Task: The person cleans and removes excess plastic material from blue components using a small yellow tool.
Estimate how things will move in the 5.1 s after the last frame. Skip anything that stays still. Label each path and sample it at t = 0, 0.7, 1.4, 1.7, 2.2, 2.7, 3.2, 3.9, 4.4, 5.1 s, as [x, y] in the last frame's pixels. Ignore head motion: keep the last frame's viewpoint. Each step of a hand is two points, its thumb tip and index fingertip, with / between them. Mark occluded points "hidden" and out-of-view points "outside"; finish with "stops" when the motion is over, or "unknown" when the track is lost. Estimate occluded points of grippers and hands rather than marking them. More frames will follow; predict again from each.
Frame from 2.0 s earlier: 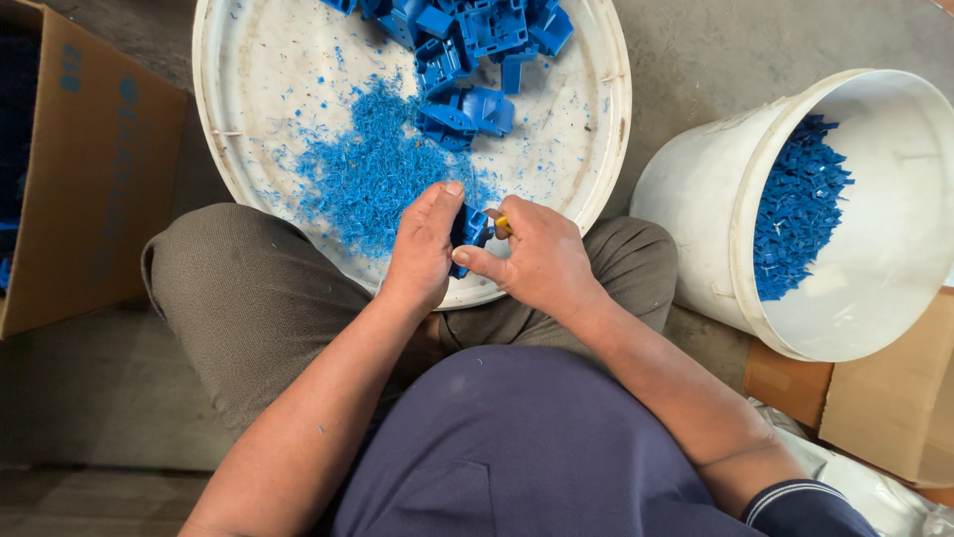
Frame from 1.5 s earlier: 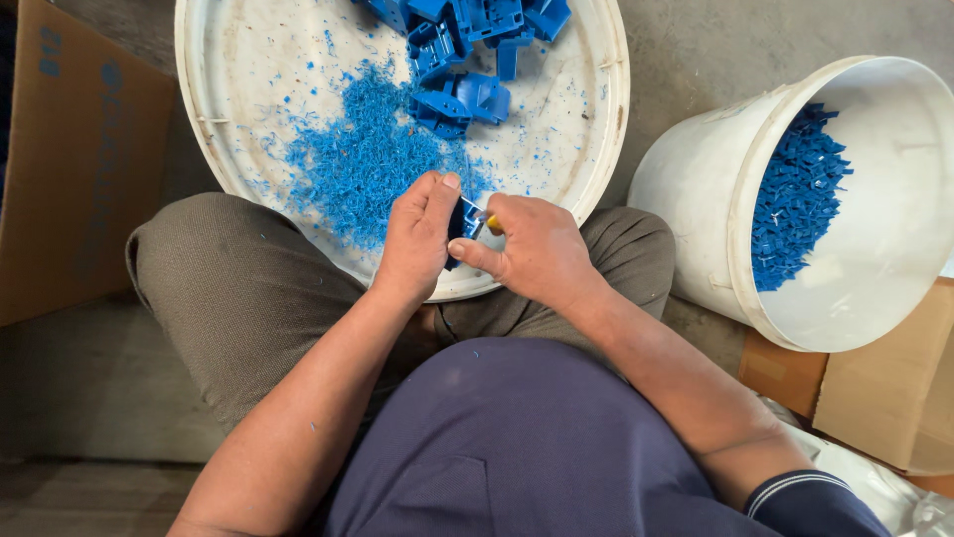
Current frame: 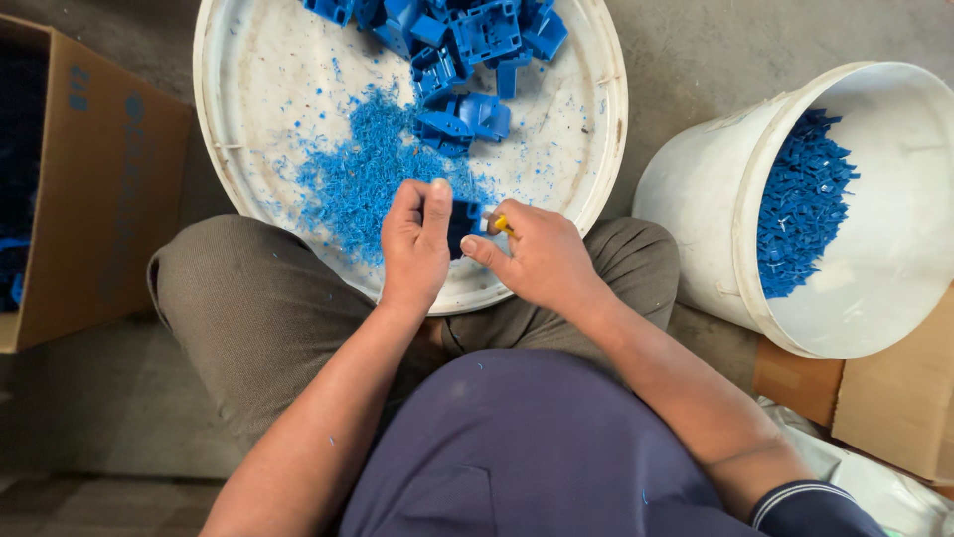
blue plastic component: [465, 225] [465, 208] [464, 208] [460, 237] [464, 237] [461, 233] [462, 230] [460, 231] [471, 207] [449, 208]
yellow utility knife: [502, 224] [500, 226] [499, 229] [497, 223] [492, 231] [491, 236] [489, 244] [486, 240] [511, 251] [496, 219]
left hand: [441, 187]/[443, 211] [455, 216]/[446, 211] [450, 192]/[452, 199] [450, 183]/[453, 209] [461, 189]/[458, 216] [456, 182]/[453, 213] [455, 181]/[450, 211] [452, 178]/[449, 209] [446, 160]/[456, 176] [413, 182]/[413, 174]
right hand: [464, 249]/[496, 227] [460, 250]/[493, 229] [460, 252]/[498, 235] [454, 295]/[489, 225] [450, 285]/[494, 231] [448, 280]/[490, 236] [449, 276]/[489, 247] [447, 282]/[496, 245] [477, 259]/[506, 261] [455, 244]/[493, 225]

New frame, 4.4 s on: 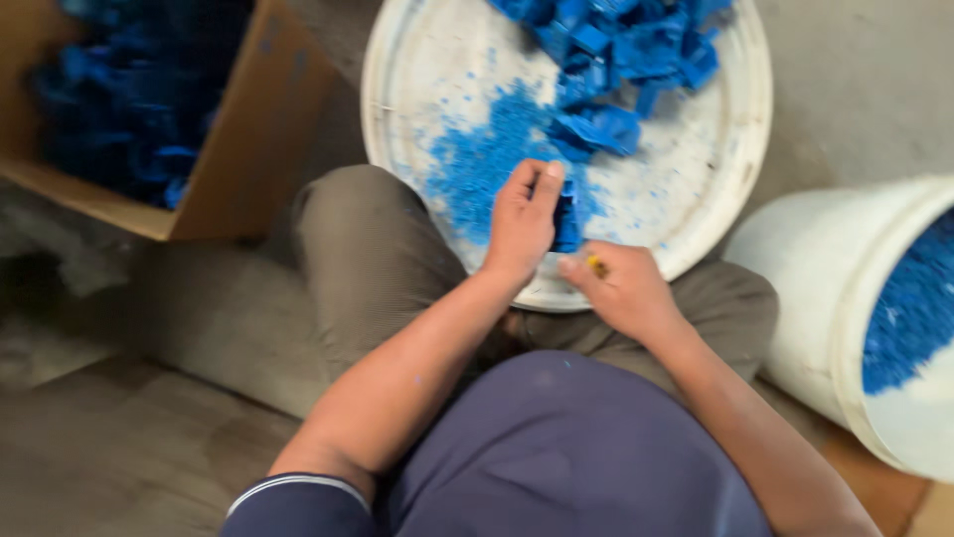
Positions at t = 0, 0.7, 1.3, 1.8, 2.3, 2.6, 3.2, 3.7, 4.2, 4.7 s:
blue plastic component: [566, 218] [549, 213] [545, 207] [551, 235] [550, 222] [550, 222] [551, 227] [553, 225] [551, 226] [551, 240]
yellow utility knife: [596, 265] [591, 232] [581, 251] [602, 215] [589, 255] [597, 231] [590, 234] [585, 235] [593, 237] [591, 252]
left hand: [555, 170]/[559, 187] [523, 182]/[526, 175] [518, 173]/[525, 174] [546, 182]/[549, 202] [534, 174]/[535, 196] [552, 181]/[539, 194] [558, 185]/[542, 200] [566, 189]/[541, 206] [566, 189]/[542, 206] [575, 208]/[550, 218]
right hand: [563, 266]/[588, 275] [550, 246]/[585, 238] [559, 249]/[578, 256] [576, 198]/[592, 205] [566, 266]/[578, 251] [552, 256]/[586, 226] [551, 257]/[585, 235] [553, 257]/[581, 234] [549, 269]/[585, 238] [546, 286]/[587, 260]

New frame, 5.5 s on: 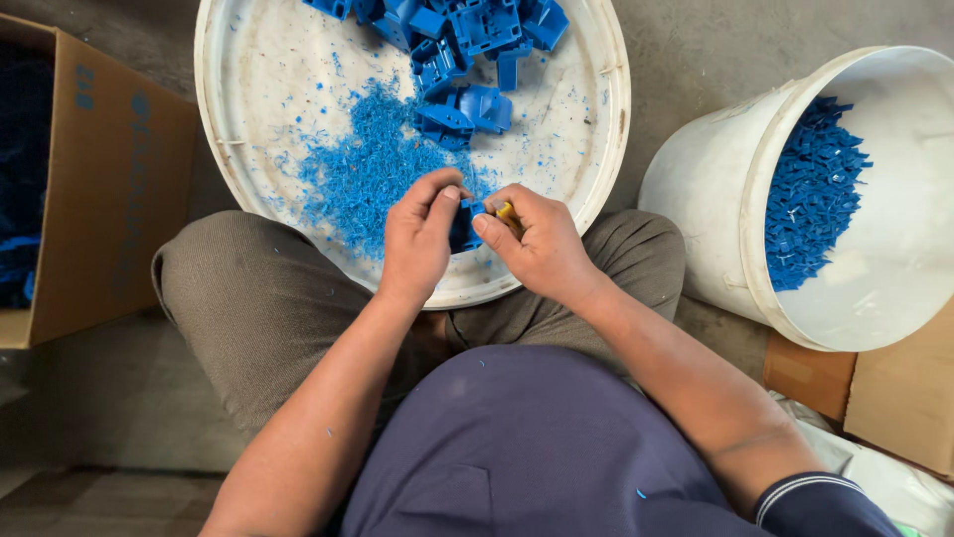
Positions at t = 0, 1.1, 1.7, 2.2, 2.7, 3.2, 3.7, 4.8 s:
yellow utility knife: [507, 215] [483, 238] [483, 234] [483, 244] [486, 244] [489, 246] [508, 207] [500, 219]
left hand: [456, 191]/[462, 180] [463, 192]/[459, 191] [462, 191]/[458, 187] [461, 191]/[456, 187] [457, 188]/[450, 185] [449, 179]/[441, 180] [447, 179]/[473, 209] [459, 179]/[458, 217]
right hand: [476, 227]/[488, 211] [447, 280]/[492, 244] [443, 283]/[490, 237] [443, 279]/[487, 250] [444, 273]/[496, 251] [451, 262]/[493, 254] [466, 258]/[502, 217] [457, 272]/[497, 221]

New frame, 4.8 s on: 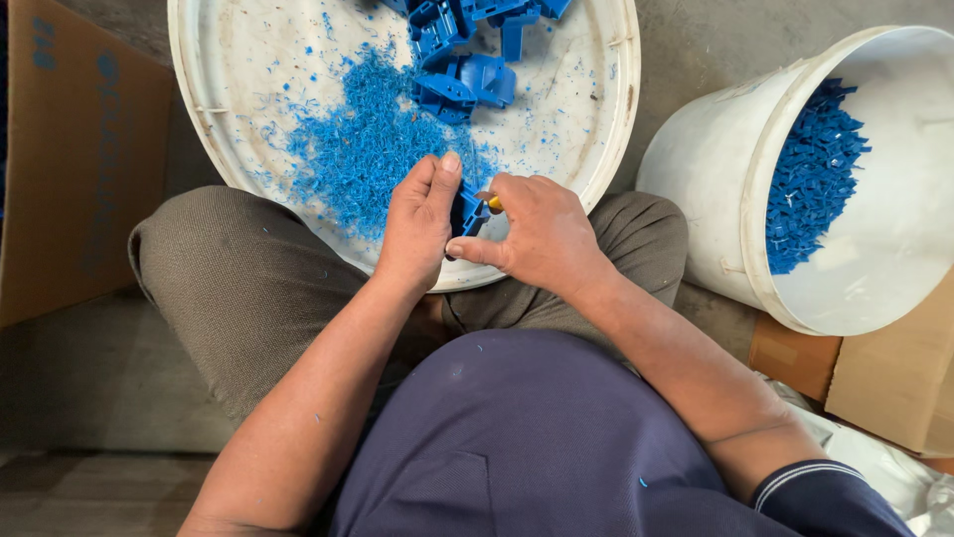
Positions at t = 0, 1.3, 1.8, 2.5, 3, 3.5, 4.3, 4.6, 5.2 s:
blue plastic component: [467, 213] [449, 193] [460, 179] [455, 202] [456, 214] [453, 220] [454, 225] [453, 218] [457, 210]
left hand: [451, 159]/[450, 200] [423, 149]/[434, 164] [449, 184]/[441, 184] [449, 166]/[446, 185] [451, 163]/[446, 193] [437, 154]/[450, 194] [445, 161]/[447, 201] [437, 152]/[438, 193] [453, 163]/[449, 189]
right hand: [449, 258]/[491, 204] [459, 225]/[500, 234] [450, 220]/[493, 214] [456, 242]/[493, 217] [446, 261]/[482, 209] [480, 218]/[476, 213] [465, 228]/[472, 212] [498, 187]/[486, 185] [446, 264]/[479, 206]

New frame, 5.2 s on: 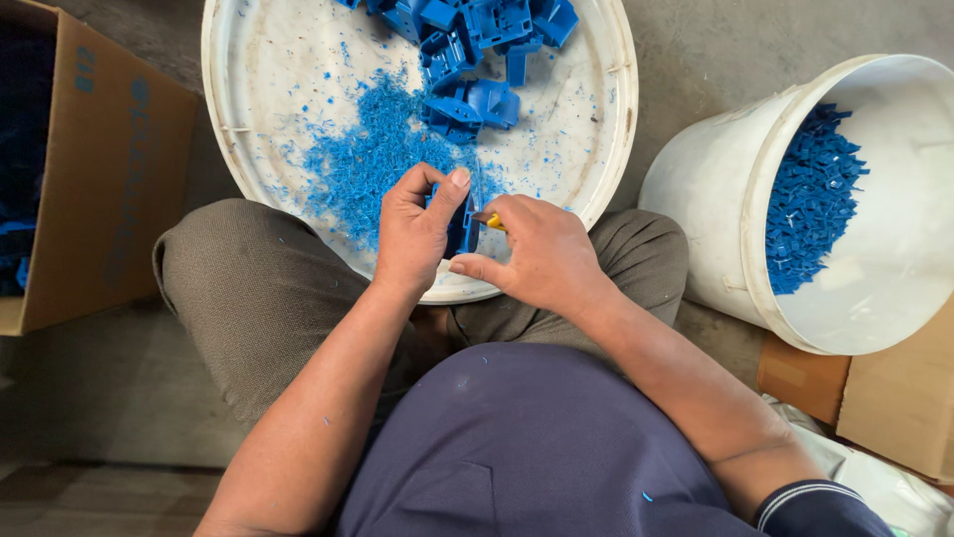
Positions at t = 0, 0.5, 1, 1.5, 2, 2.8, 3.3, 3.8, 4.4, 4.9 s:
blue plastic component: [464, 222] [460, 225] [457, 224] [453, 222] [455, 220] [454, 208] [449, 207] [453, 219] stops
yellow utility knife: [495, 221] [491, 220] [484, 236] [486, 234] [488, 242] [493, 228] [490, 224] [489, 222] [487, 224] [489, 247]
left hand: [460, 177]/[456, 202] [464, 178]/[454, 203] [458, 173]/[449, 201] [451, 168]/[443, 199] [449, 167]/[441, 199] [414, 165]/[428, 188] [427, 165]/[424, 187] [439, 167]/[434, 192] [442, 169]/[432, 195] [443, 163]/[430, 188]
right hand: [452, 273]/[485, 218] [451, 281]/[486, 220] [449, 271]/[490, 240] [447, 268]/[489, 239] [447, 270]/[496, 247] [458, 240]/[496, 244] [456, 248]/[487, 235] [452, 257]/[485, 222] [452, 258]/[485, 222] [453, 267]/[483, 249]

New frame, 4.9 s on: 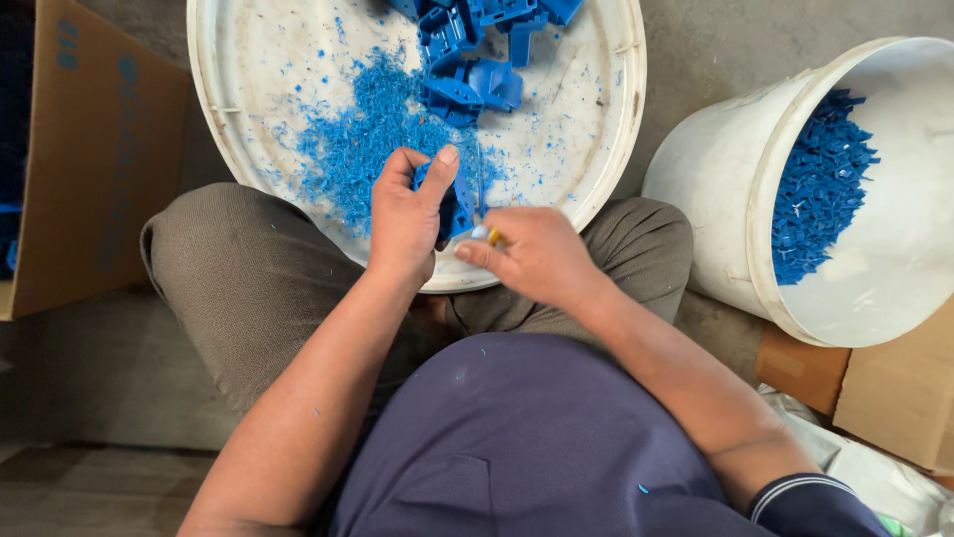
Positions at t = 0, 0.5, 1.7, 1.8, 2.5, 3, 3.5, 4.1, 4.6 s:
blue plastic component: [455, 204] [452, 202] [441, 197] [444, 197] [456, 222] [470, 226] [492, 209] [448, 193] [463, 203]
yellow utility knife: [493, 236] [493, 214] [505, 215] [505, 211] [515, 220] [515, 209] [531, 193] [522, 279] [484, 227]
left hand: [446, 149]/[433, 174] [416, 144]/[428, 186] [372, 143]/[431, 168] [375, 142]/[435, 168] [443, 169]/[459, 179] [458, 175]/[470, 196] [456, 163]/[455, 162] [429, 158]/[427, 162] [450, 167]/[444, 176]
right hand: [456, 257]/[487, 238] [456, 249]/[496, 216] [465, 252]/[496, 229] [462, 249]/[492, 220] [473, 258]/[501, 221] [480, 217]/[495, 195] [509, 204]/[511, 196] [508, 253]/[481, 247] [492, 245]/[495, 241]

